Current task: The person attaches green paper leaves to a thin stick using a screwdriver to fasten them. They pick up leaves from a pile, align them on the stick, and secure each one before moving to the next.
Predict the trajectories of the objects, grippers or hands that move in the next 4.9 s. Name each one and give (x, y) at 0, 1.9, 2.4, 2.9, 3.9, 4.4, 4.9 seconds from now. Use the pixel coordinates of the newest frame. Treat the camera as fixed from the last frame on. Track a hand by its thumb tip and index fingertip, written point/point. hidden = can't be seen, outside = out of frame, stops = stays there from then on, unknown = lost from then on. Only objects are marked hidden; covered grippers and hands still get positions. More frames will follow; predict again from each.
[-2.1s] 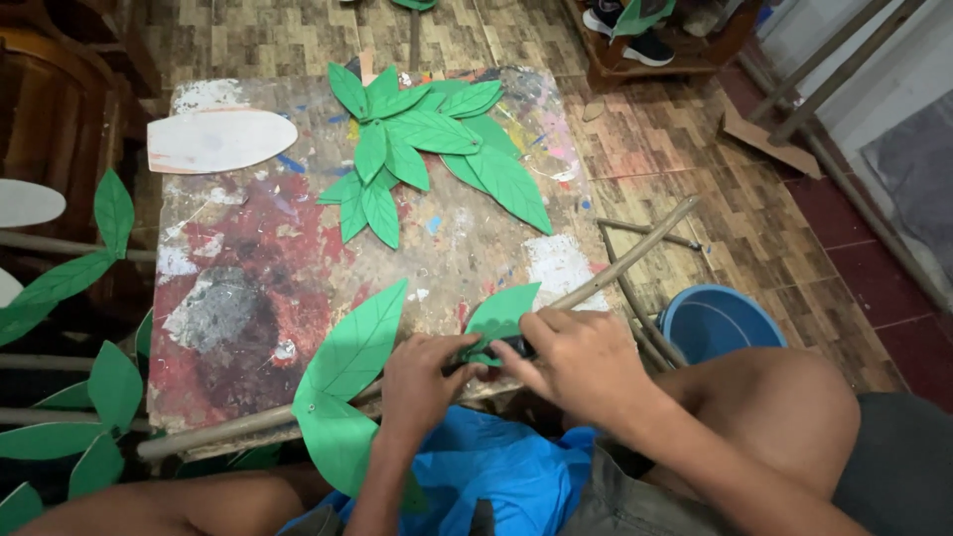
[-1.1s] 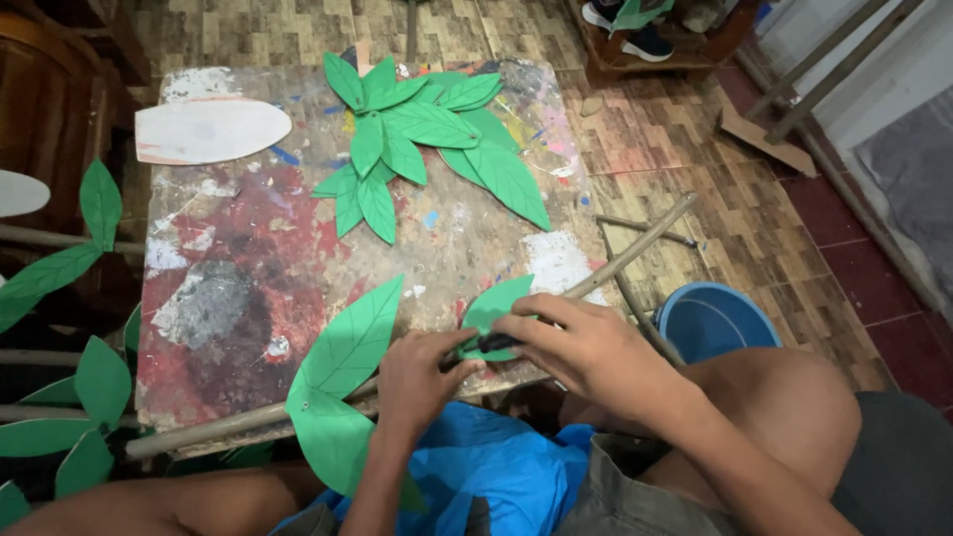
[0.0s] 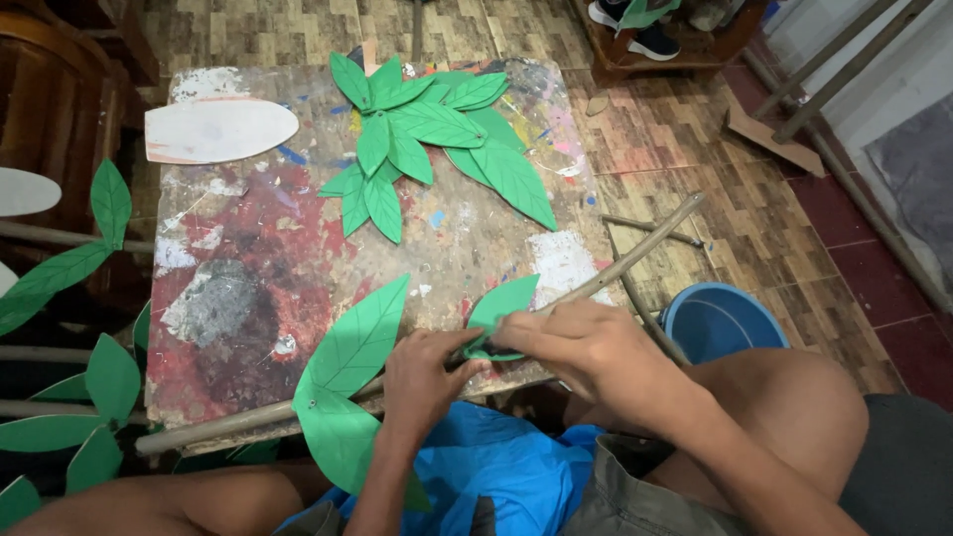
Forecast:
black-handled screwdriver: (488, 344) hidden hidden hidden (547, 349) (543, 369) (538, 388)
long wooden stick with two large green leaves: (432, 363) hidden (525, 318) (429, 364) stops
pair of small green paper leaves: (499, 313) hidden (483, 340) (499, 357) (503, 322) (508, 336) (504, 349)

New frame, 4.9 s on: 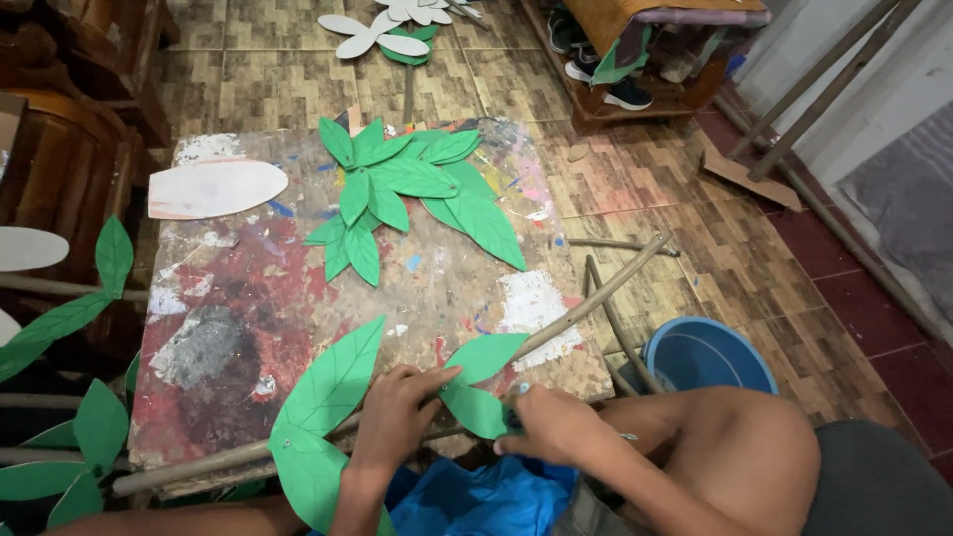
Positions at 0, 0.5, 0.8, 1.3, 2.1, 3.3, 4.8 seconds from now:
black-handled screwdriver: (511, 418) (484, 360) (474, 362) (469, 370) (472, 373) (473, 373) (459, 393)
pair of small green paper leaves: (478, 381) (474, 405) (475, 383) stops
left hand: (441, 404)/(457, 364) (441, 410)/(455, 385) (445, 408)/(451, 380) (442, 403)/(452, 381) (442, 402)/(453, 382) (445, 402)/(452, 383) (458, 400)/(452, 392)
right hand: (496, 446)/(516, 412) (479, 361)/(476, 341) (483, 363)/(479, 339) (479, 378)/(465, 353) (485, 380)/(471, 356) (487, 379)/(476, 355) (481, 409)/(465, 380)

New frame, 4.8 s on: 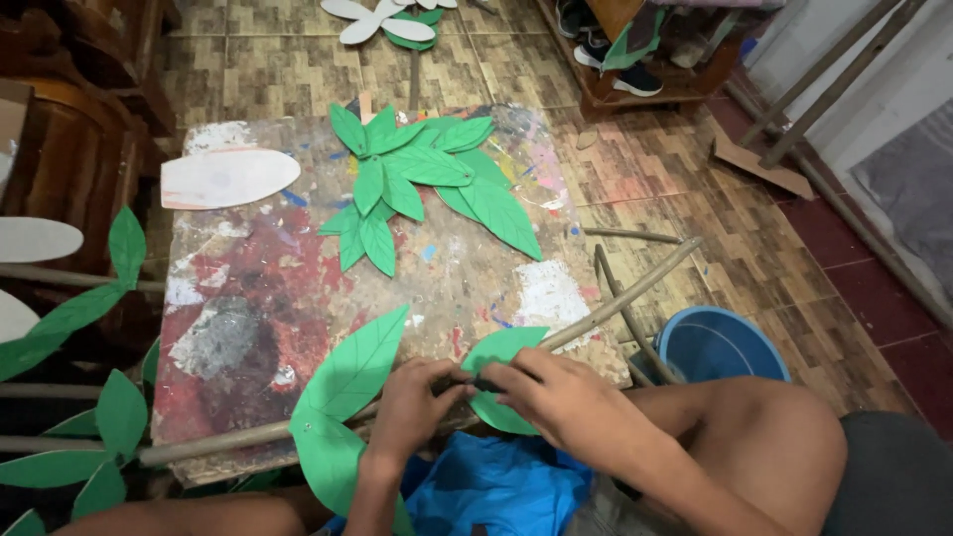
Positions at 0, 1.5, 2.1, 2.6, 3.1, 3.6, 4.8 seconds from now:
pair of small green paper leaves: (496, 371) (497, 377) (488, 375) (500, 384) (498, 371) (503, 353) (494, 352)
left hand: (477, 389)/(470, 381) (474, 408)/(470, 369) (472, 402)/(472, 368) (468, 409)/(469, 375) (472, 403)/(467, 369) (461, 397)/(470, 368) (467, 399)/(463, 355)
right hand: (504, 399)/(488, 370) (493, 378)/(535, 380) (485, 377)/(497, 379) (505, 387)/(516, 368) (501, 359)/(518, 384) (491, 397)/(490, 393) (476, 382)/(490, 382)

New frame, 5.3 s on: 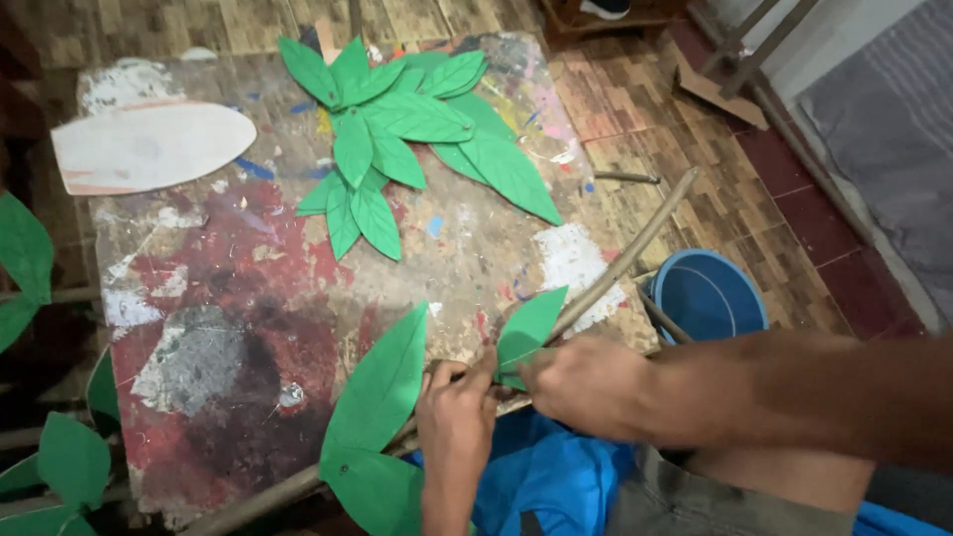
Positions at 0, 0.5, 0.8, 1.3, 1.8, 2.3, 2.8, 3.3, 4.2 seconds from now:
black-handled screwdriver: (543, 386) (554, 391) (554, 365) (546, 385) (550, 397) (554, 396) (557, 403) (578, 393) (578, 410)
left hand: (486, 399)/(494, 347) (503, 390)/(493, 345) (518, 396)/(499, 350) (513, 396)/(503, 353) (520, 397)/(498, 355) (520, 397)/(498, 353) (513, 393)/(496, 350) (519, 391)/(498, 350) (521, 392)/(499, 349)
right hand: (560, 391)/(546, 387) (532, 371)/(529, 380) (575, 376)/(552, 357) (566, 377)/(589, 386) (593, 411)/(565, 394) (593, 425)/(571, 411) (576, 426)/(567, 410) (614, 405)/(601, 392) (610, 422)/(587, 422)

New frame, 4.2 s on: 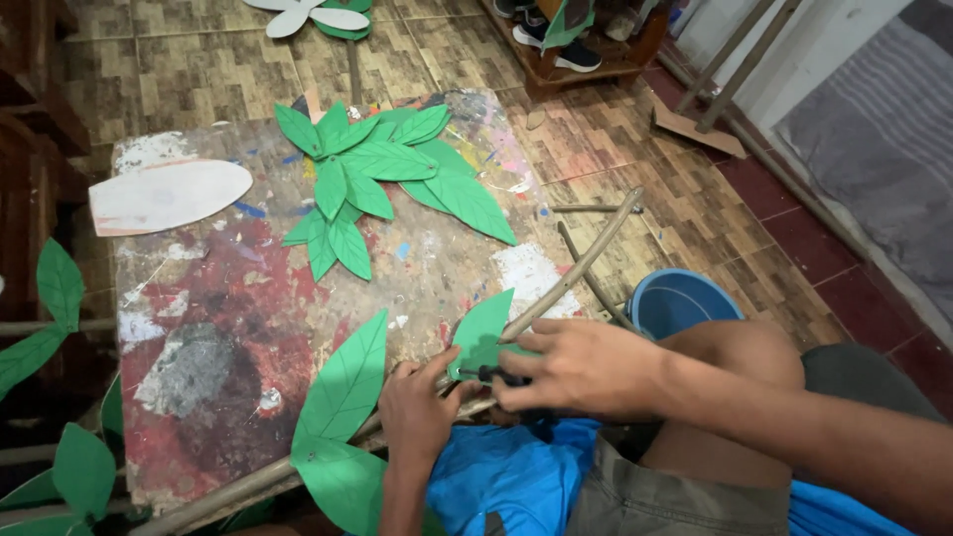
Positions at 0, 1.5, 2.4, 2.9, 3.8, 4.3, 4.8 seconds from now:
black-handled screwdriver: (496, 374) (464, 370) hidden hidden hidden hidden (497, 364)
right hand: (524, 383)/(503, 383) (484, 379)/(482, 377) (481, 377)/(476, 364) (488, 374)/(488, 363) (479, 374)/(491, 365) (502, 375)/(505, 376) (492, 350)/(500, 382)

